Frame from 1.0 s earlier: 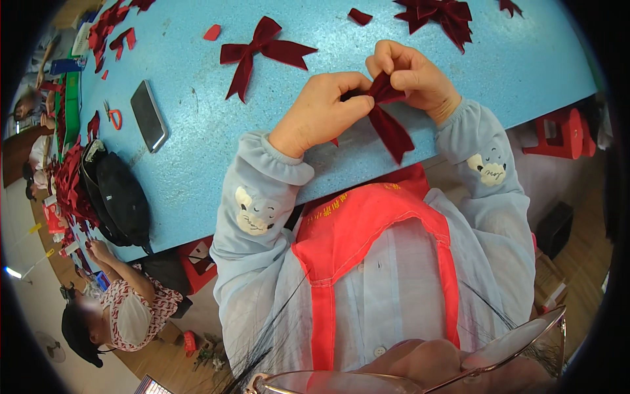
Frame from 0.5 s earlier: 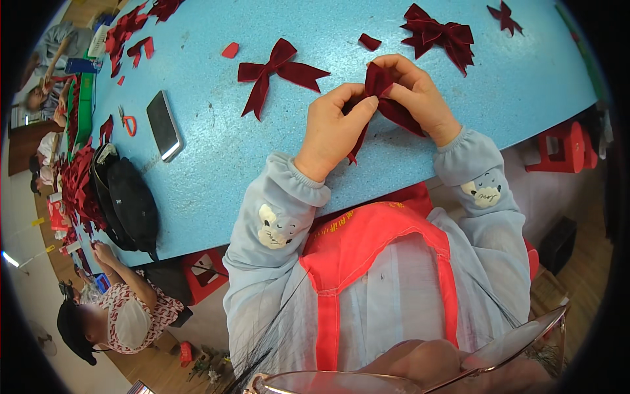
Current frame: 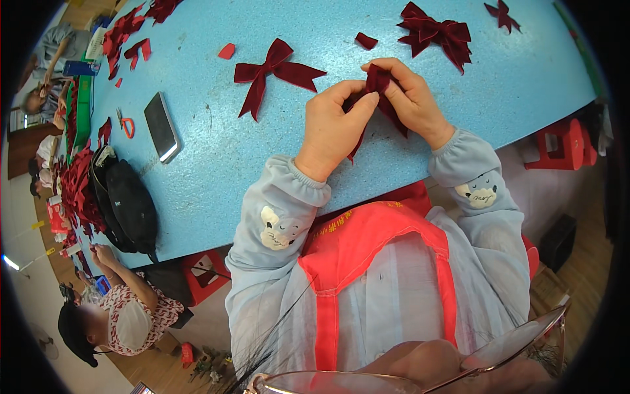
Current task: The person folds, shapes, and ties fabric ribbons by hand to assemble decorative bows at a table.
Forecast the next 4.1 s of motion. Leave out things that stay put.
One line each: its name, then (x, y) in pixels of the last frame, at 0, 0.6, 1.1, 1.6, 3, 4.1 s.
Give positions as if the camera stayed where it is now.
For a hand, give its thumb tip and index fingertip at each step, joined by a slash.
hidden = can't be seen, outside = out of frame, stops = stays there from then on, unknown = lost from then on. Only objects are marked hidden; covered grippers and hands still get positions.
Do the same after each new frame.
dark red velvet ribbon bow: (375, 91) (372, 89) (382, 94) (399, 83) (396, 99) (393, 90)
left hand: (376, 99)/(370, 90) (378, 103)/(372, 91) (387, 108)/(381, 96) (401, 99)/(398, 87) (385, 98)/(390, 82) (381, 83)/(383, 90)
right hand: (381, 83)/(371, 64) (383, 82)/(377, 68) (386, 83)/(373, 74) (404, 65)/(397, 71) (412, 66)/(403, 75) (405, 60)/(395, 61)

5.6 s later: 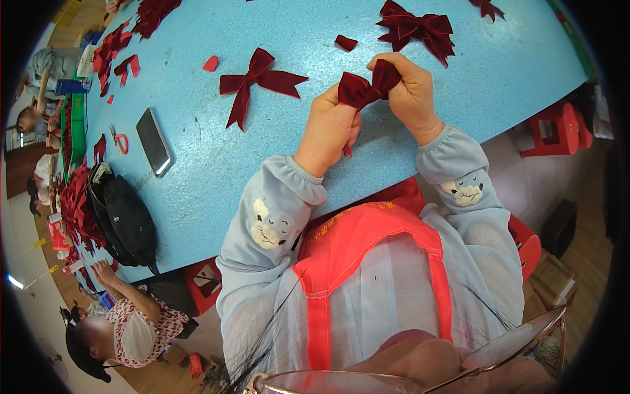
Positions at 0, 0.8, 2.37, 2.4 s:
dark red velvet ribbon bow: (370, 92) (364, 84) (375, 70) (376, 69)
left hand: (361, 83)/(360, 104) (352, 73)/(368, 104) (355, 69)/(368, 63) (356, 69)/(369, 63)
right hand: (379, 70)/(374, 64) (375, 62)/(368, 65) (390, 52)/(383, 52) (390, 53)/(384, 53)

